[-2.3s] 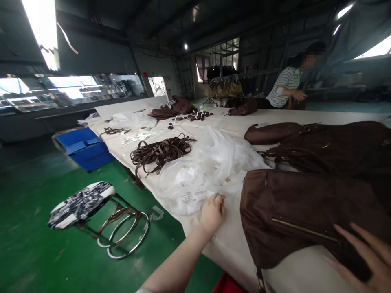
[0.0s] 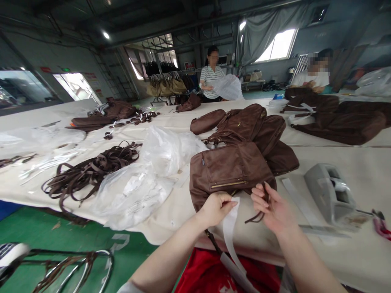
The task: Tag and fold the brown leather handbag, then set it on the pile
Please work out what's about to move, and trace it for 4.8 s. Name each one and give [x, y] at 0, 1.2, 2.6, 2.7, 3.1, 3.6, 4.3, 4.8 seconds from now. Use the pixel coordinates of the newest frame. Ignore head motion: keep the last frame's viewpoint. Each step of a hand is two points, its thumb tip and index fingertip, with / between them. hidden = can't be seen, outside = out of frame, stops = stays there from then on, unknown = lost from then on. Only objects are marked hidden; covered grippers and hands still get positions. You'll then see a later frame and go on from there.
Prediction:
white paper strip: [230, 230] [211, 247] [217, 233] [219, 232] [218, 229] [217, 223] [229, 209] [230, 211]
left hand: [239, 202]/[231, 212] [239, 221]/[236, 222] [240, 195]/[236, 207] [239, 193]/[235, 206] [241, 194]/[236, 206] [239, 189]/[237, 198] [241, 177]/[239, 186] [238, 181]/[238, 183]
right hand: [262, 187]/[260, 189] [252, 179]/[251, 182] [247, 183]/[250, 197] [245, 182]/[248, 194] [244, 183]/[243, 190] [244, 187]/[245, 191] [249, 183]/[247, 188] [242, 182]/[242, 189]

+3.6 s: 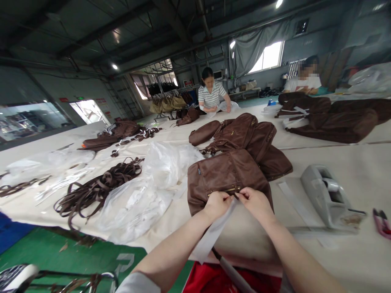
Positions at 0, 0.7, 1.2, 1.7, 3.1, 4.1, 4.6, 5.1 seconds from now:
brown leather handbag: [227, 179] [227, 178] [225, 178] [226, 180] [218, 182] [224, 183] stops
white paper strip: [214, 231] [225, 217] [227, 219] [225, 230] [221, 221] [222, 227] stops
left hand: [233, 196]/[232, 205] [234, 184]/[234, 192] [232, 188]/[233, 190] [233, 198]/[235, 187] [232, 191]/[232, 200] [232, 194]/[235, 202] [232, 198]/[236, 205] [233, 199]/[237, 204]
right hand: [238, 194]/[240, 197] [243, 189]/[242, 194] [237, 189]/[237, 196] [236, 187]/[237, 196] [352, 204]/[352, 208] unknown

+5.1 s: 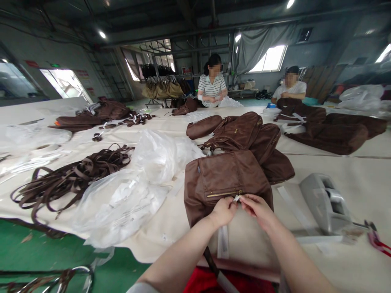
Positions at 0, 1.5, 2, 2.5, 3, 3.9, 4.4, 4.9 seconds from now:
white paper strip: [224, 232] [227, 237] [226, 243] [237, 204] [237, 202] [226, 230] [219, 250] [223, 250]
left hand: [235, 203]/[239, 208] [235, 198]/[236, 209] [237, 205]/[242, 217] [230, 215]/[235, 200] [230, 214]/[233, 201] [233, 213]/[234, 206] [243, 214]/[242, 222] [244, 213]/[252, 234]
right hand: [240, 197]/[242, 204] [237, 207]/[237, 210] [230, 208]/[234, 214] [249, 196]/[244, 213] [237, 198]/[242, 210] [237, 201]/[241, 212] [243, 211]/[243, 222] [245, 204]/[237, 208]

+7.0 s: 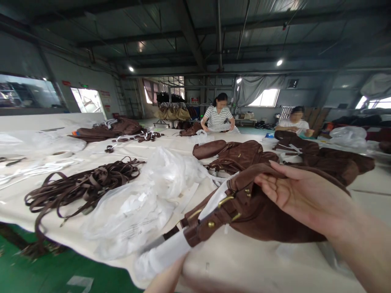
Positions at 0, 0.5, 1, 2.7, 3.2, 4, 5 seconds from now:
brown leather handbag: [278, 203] [271, 177] [225, 220] [226, 222] [226, 221] stops
right hand: [268, 167]/[265, 166] [254, 182]/[272, 195] [256, 240]/[262, 252] [248, 231]/[245, 232] [245, 219]/[246, 225] [245, 223]/[243, 220] [239, 224]/[239, 218]

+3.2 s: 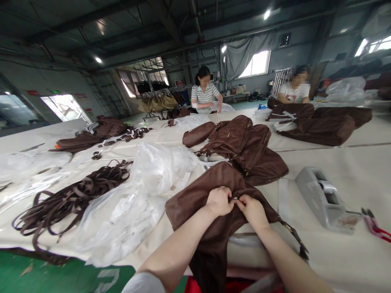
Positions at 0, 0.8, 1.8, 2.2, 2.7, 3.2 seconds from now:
left hand: [235, 201]/[230, 198] [234, 211]/[230, 183] [227, 212]/[227, 186] [233, 219]/[227, 189] [225, 214]/[223, 191] [221, 215]/[223, 196]
right hand: [237, 200]/[239, 205] [236, 204]/[235, 201] [231, 206]/[230, 201] [242, 201]/[239, 197] [234, 202]/[234, 203] [235, 211]/[234, 215]

